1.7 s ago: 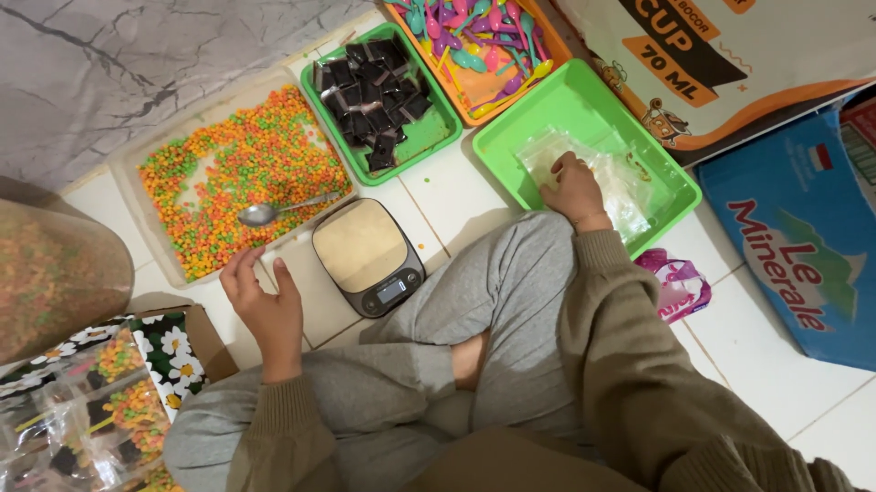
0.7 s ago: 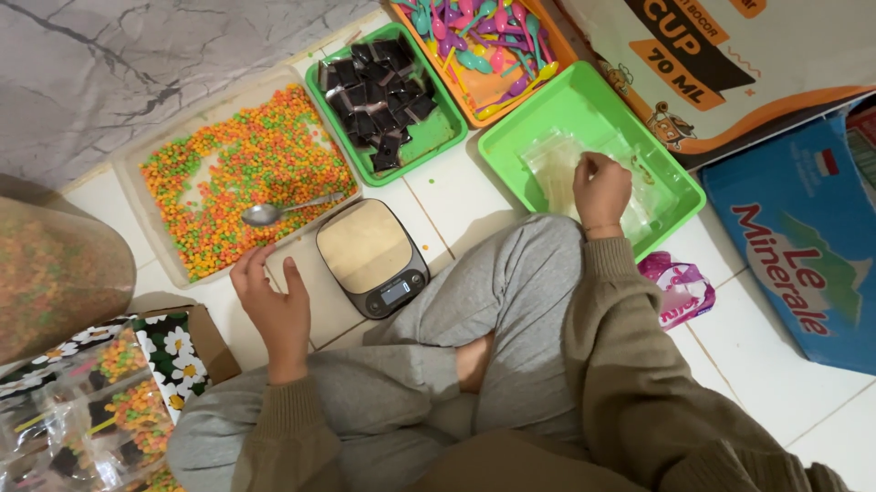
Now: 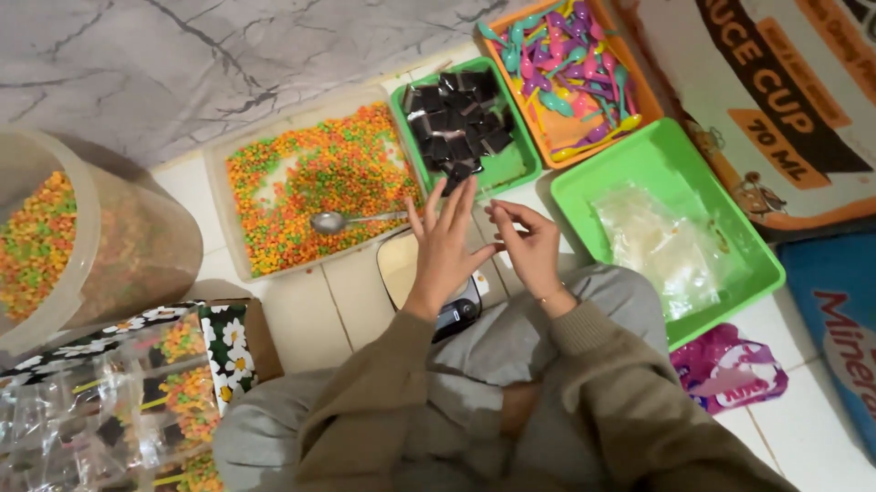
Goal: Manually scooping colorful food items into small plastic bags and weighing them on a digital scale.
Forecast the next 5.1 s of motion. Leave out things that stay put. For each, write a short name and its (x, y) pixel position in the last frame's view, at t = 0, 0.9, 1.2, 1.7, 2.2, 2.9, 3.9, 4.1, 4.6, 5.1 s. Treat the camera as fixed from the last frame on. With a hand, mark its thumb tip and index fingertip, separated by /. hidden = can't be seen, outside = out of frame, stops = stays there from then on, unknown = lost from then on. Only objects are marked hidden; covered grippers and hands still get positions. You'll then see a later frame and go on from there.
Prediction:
small clear plastic bag: (485, 224) (480, 218) (492, 217) (483, 195) (481, 189) (475, 190) (464, 182) (462, 182) (455, 193) (221, 226)
left hand: (500, 247)/(473, 178) (503, 237)/(484, 184) (508, 235)/(487, 183) (510, 217)/(472, 160) (504, 213)/(469, 158) (503, 209)/(462, 158) (493, 203)/(448, 157) (494, 206)/(451, 157) (482, 197)/(444, 155) (256, 229)/(194, 200)
right hand: (494, 210)/(492, 202) (502, 217)/(497, 197) (506, 202)/(508, 190) (564, 115)/(562, 105) (544, 92)/(553, 86) (544, 114)/(549, 114) (471, 171)/(466, 159) (465, 172)/(459, 163) (461, 187)/(451, 173) (369, 205)/(363, 199)

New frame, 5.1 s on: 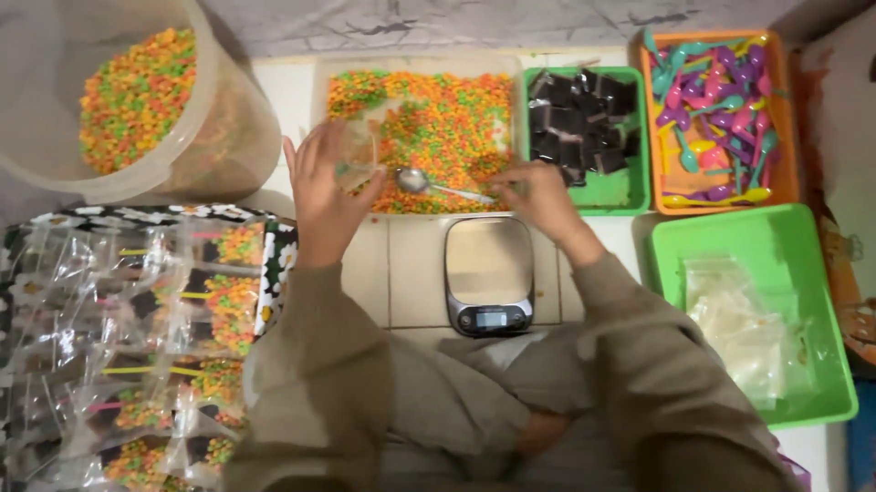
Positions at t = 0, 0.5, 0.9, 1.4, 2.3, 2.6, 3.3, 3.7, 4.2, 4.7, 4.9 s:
small clear plastic bag: (355, 156) (334, 121) (335, 127) (333, 127) (362, 131) (359, 133) (354, 131) (354, 131) (352, 132) (336, 123) (337, 122)
metal spoon: (437, 187) (446, 176) (497, 114) (435, 187) (411, 103) (447, 114) (427, 189) (447, 126) (409, 97) (403, 177) (411, 177)
left hand: (382, 171)/(344, 120) (355, 144)/(317, 89) (357, 150)/(313, 94) (358, 148)/(311, 93) (381, 159)/(337, 104) (378, 158)/(337, 108) (372, 152)/(332, 103) (370, 157)/(334, 101) (375, 154)/(331, 102) (351, 136)/(318, 95) (355, 140)/(314, 92)
right hand: (492, 190)/(488, 182) (475, 186)/(474, 189) (518, 129)/(515, 127) (446, 184)/(441, 185) (436, 81)/(435, 95) (472, 106)/(470, 115) (455, 173)/(449, 181) (500, 115)/(487, 118) (441, 90)/(436, 103) (420, 165)/(414, 177) (438, 161)/(431, 171)

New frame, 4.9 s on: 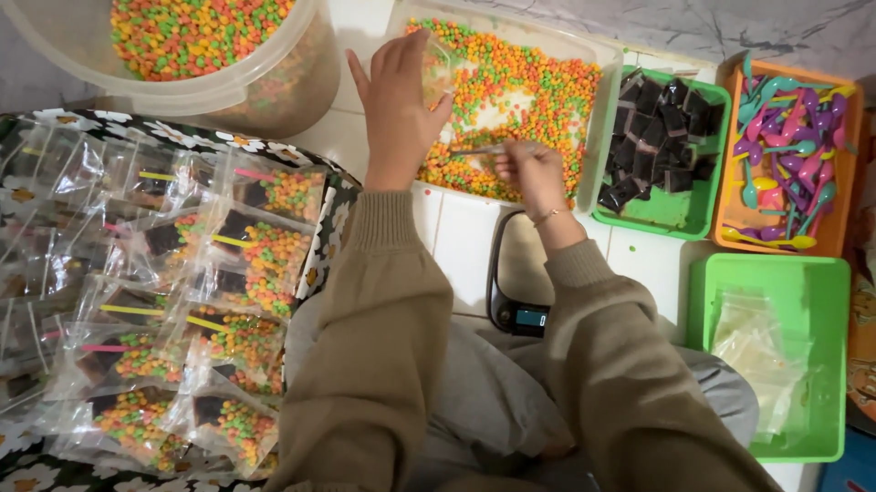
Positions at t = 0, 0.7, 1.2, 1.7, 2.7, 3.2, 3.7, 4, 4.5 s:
small clear plastic bag: (437, 72) (443, 78) (433, 75) (429, 67) (436, 71) (521, 123) (560, 219) (548, 278) (524, 287)
metal spoon: (472, 152) (514, 52) (490, 158) (500, 151) (520, 166) (500, 163) (481, 160) stops
small teal plastic spoon: hidden hidden hidden hidden hidden hidden (569, 224) (564, 278) (539, 289)
left hand: (446, 97)/(428, 32) (456, 103)/(435, 41) (445, 82)/(437, 56) (445, 86)/(415, 31) (465, 86)/(422, 40) (529, 139)/(530, 69) (547, 259)/(541, 195) (477, 272)/(465, 208) (475, 293)/(450, 230)
right hand: (511, 142)/(501, 150) (570, 35)/(554, 50) (519, 151)/(510, 156) (546, 146)/(537, 148) (559, 174)/(546, 180) (516, 160)/(524, 138) (617, 232)/(617, 240) (601, 290)/(599, 287) (563, 305)/(572, 295)

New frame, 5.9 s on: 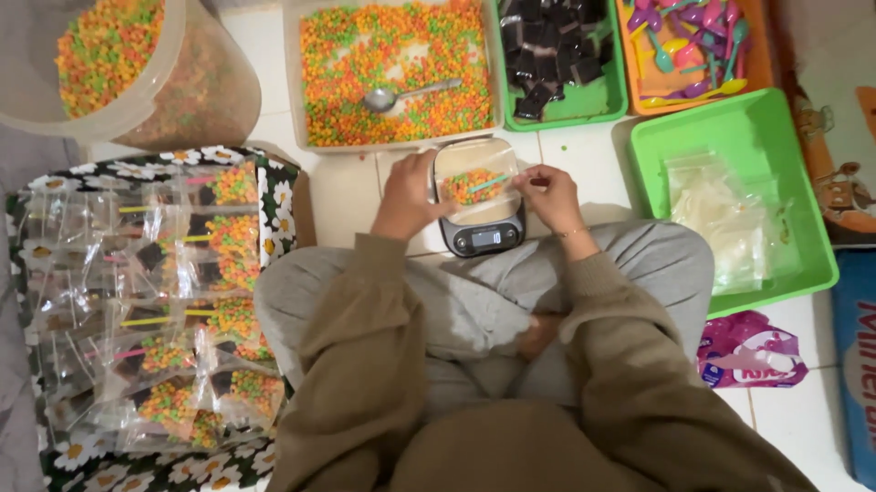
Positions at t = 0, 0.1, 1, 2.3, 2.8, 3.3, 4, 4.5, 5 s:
small clear plastic bag: (478, 186) (484, 182) (481, 82) (502, 111) (494, 116) (497, 133) (485, 105) stops
small teal plastic spoon: (489, 183) (492, 181) hidden hidden hidden hidden (491, 104) stops
dark chocolate sachet: hidden hidden (587, 14) (504, 99) (493, 111) (498, 129) (487, 96) stops
left hand: (460, 212)/(436, 150) (484, 212)/(464, 139) (514, 98)/(464, 39) (508, 130)/(505, 65) (519, 123)/(505, 91) (507, 112)/(509, 104) (488, 75)/(487, 69) stops
right hand: (516, 181)/(522, 178) (515, 181)/(519, 176) (581, 16)/(578, 7) (505, 104)/(502, 94) (505, 107)/(531, 79) (510, 126)/(508, 86) (499, 88)/(508, 73) (497, 83)/(501, 77) (494, 82)/(499, 82)

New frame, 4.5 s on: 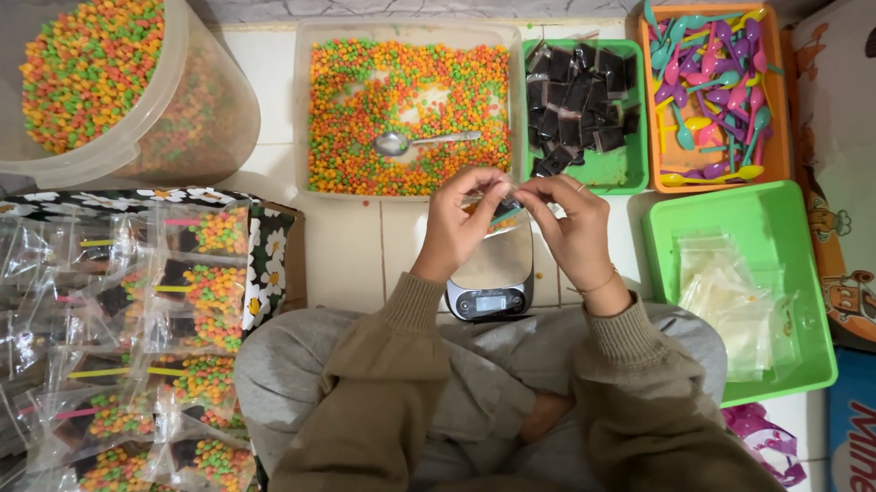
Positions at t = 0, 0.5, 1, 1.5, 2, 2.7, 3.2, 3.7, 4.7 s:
small clear plastic bag: (502, 215) (500, 217) (504, 221) (497, 214) (504, 192) (111, 342) (93, 339) hidden hidden
small teal plastic spoon: (506, 215) (508, 217) (508, 220) (507, 210) (500, 195) (70, 342) (60, 339) hidden hidden
left hand: (508, 185)/(510, 181) (509, 187)/(512, 185) (508, 193)/(515, 194) (513, 192)/(514, 192) (496, 181)/(494, 175) (29, 361)/(31, 354) (14, 371)/(9, 365) (107, 309)/(57, 342) (450, 255)/(437, 224)
right hand: (518, 193)/(524, 189) (516, 194)/(521, 195) (513, 198)/(519, 196) (515, 196)/(519, 196) (551, 203)/(553, 179) (565, 215)/(563, 205) (566, 229)/(564, 218) (603, 244)/(606, 227) (737, 252)/(751, 242)

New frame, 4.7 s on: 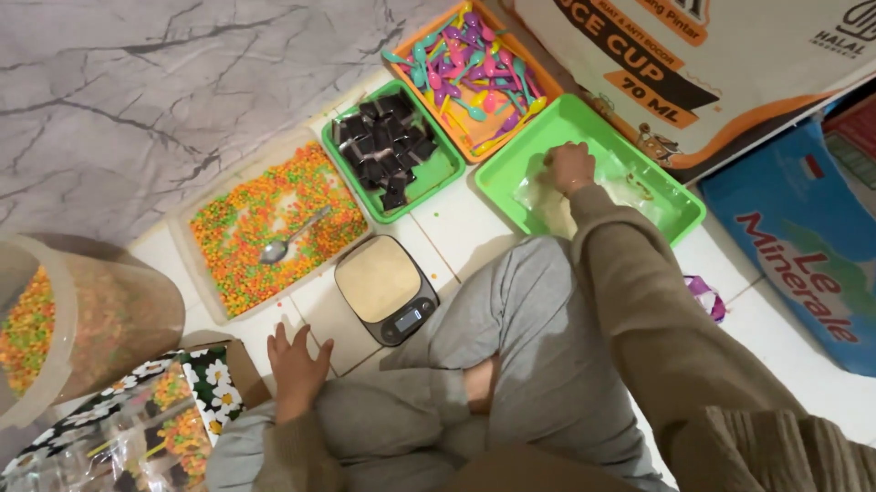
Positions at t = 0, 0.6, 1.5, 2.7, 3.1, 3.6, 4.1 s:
small clear plastic bag: (550, 178) (523, 101) (410, 197) (389, 192) (398, 204) (401, 194) (396, 193)
small teal plastic spoon: (472, 111) (472, 111) (472, 111) (472, 111) (472, 111) (468, 114) (485, 123)
left hand: (329, 343)/(308, 328) (322, 316)/(303, 298) (405, 207)/(402, 201) (391, 204)/(378, 182) (424, 216)/(395, 168) (428, 212)/(393, 164) (422, 211)/(384, 162)
right hand: (543, 177)/(548, 164) (550, 98)/(553, 90) (393, 172)/(391, 164) (406, 190)/(407, 185) (410, 195)/(407, 188) (446, 112)/(443, 102) (452, 104)/(456, 100)

